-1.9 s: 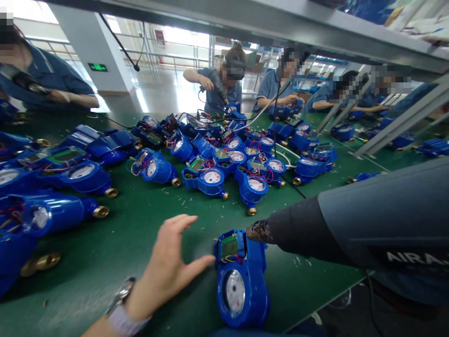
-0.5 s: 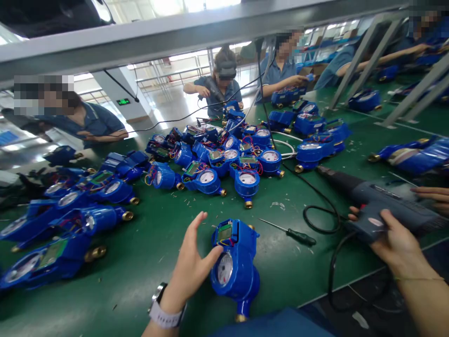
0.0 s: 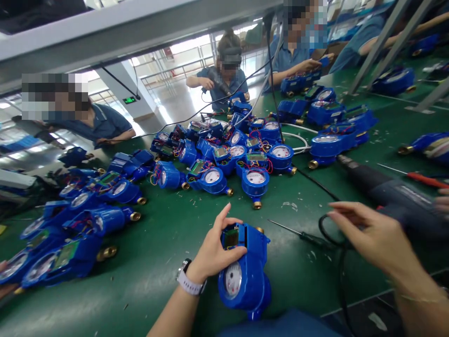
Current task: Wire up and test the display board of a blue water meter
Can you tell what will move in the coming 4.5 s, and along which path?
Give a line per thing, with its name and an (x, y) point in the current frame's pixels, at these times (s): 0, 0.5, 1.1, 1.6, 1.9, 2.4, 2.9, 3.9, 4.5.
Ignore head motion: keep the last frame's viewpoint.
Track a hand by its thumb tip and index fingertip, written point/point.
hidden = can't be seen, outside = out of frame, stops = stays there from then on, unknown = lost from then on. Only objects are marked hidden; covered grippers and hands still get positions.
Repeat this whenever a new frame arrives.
blue water meter: (244, 267) (240, 274) (237, 279) (238, 269) (244, 268) (260, 273) (268, 283) (263, 295) (270, 305)
green LCD display board in blue holder: (233, 238) (226, 246) (224, 245) (220, 238) (233, 241) (257, 246) (270, 265) (246, 296) (252, 305)
left hand: (246, 247)/(229, 204) (237, 260)/(213, 219) (226, 258)/(197, 221) (215, 247)/(190, 225) (222, 247)/(190, 219) (251, 268)/(223, 220) (265, 298)/(236, 226) outside/(248, 265) outside/(254, 274)
right hand: (332, 216)/(332, 209) (233, 266)/(230, 232) (227, 268)/(227, 240) (221, 241)/(210, 219) (222, 244)/(205, 222) (256, 266)/(232, 221) (271, 295)/(250, 245) outside/(248, 245) outside/(258, 257)

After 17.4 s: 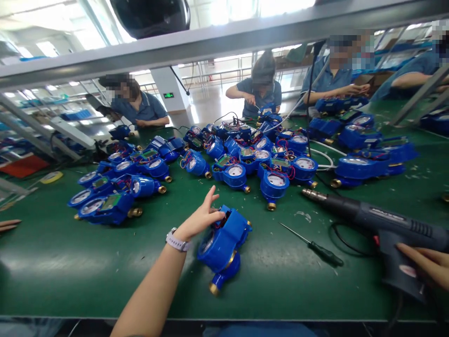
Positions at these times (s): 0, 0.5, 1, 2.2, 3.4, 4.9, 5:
blue water meter: (224, 243) (235, 254) (233, 262) (242, 268) (228, 258) (232, 234) (234, 233)
green LCD display board in blue holder: hidden (231, 241) (232, 250) (239, 256) (243, 252) (248, 226) (249, 227)
left hand: (226, 213)/(214, 187) (235, 257)/(226, 200) (240, 269)/(222, 208) (258, 289)/(236, 218) (222, 280)/(207, 236) (254, 256)/(239, 233) (252, 257)/(238, 230)

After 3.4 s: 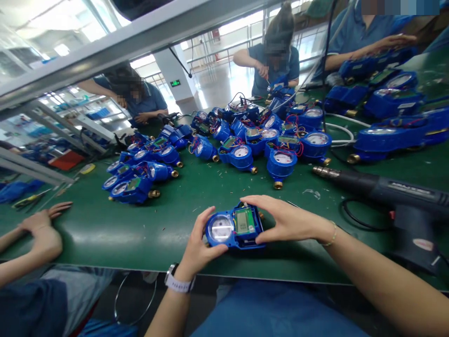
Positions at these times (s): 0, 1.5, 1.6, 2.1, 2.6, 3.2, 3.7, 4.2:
blue water meter: (234, 229) (238, 210) (240, 208) (239, 207) (240, 206) (243, 207) (248, 209) (249, 209)
green LCD display board in blue holder: (245, 222) (250, 200) (250, 201) (251, 210) (251, 210) (255, 210) (262, 214) (265, 214)
left hand: (227, 244)/(213, 209) (257, 227)/(242, 206) (255, 228)/(241, 204) (239, 231)/(235, 193) (251, 229)/(238, 193) (248, 230)/(239, 194) stops
right hand: (255, 243)/(240, 201) (248, 209)/(247, 195) (248, 209)/(248, 195) (252, 230)/(242, 199) (251, 226)/(244, 202) (254, 225)/(248, 202) (258, 225)/(250, 208) (255, 232)/(255, 211)

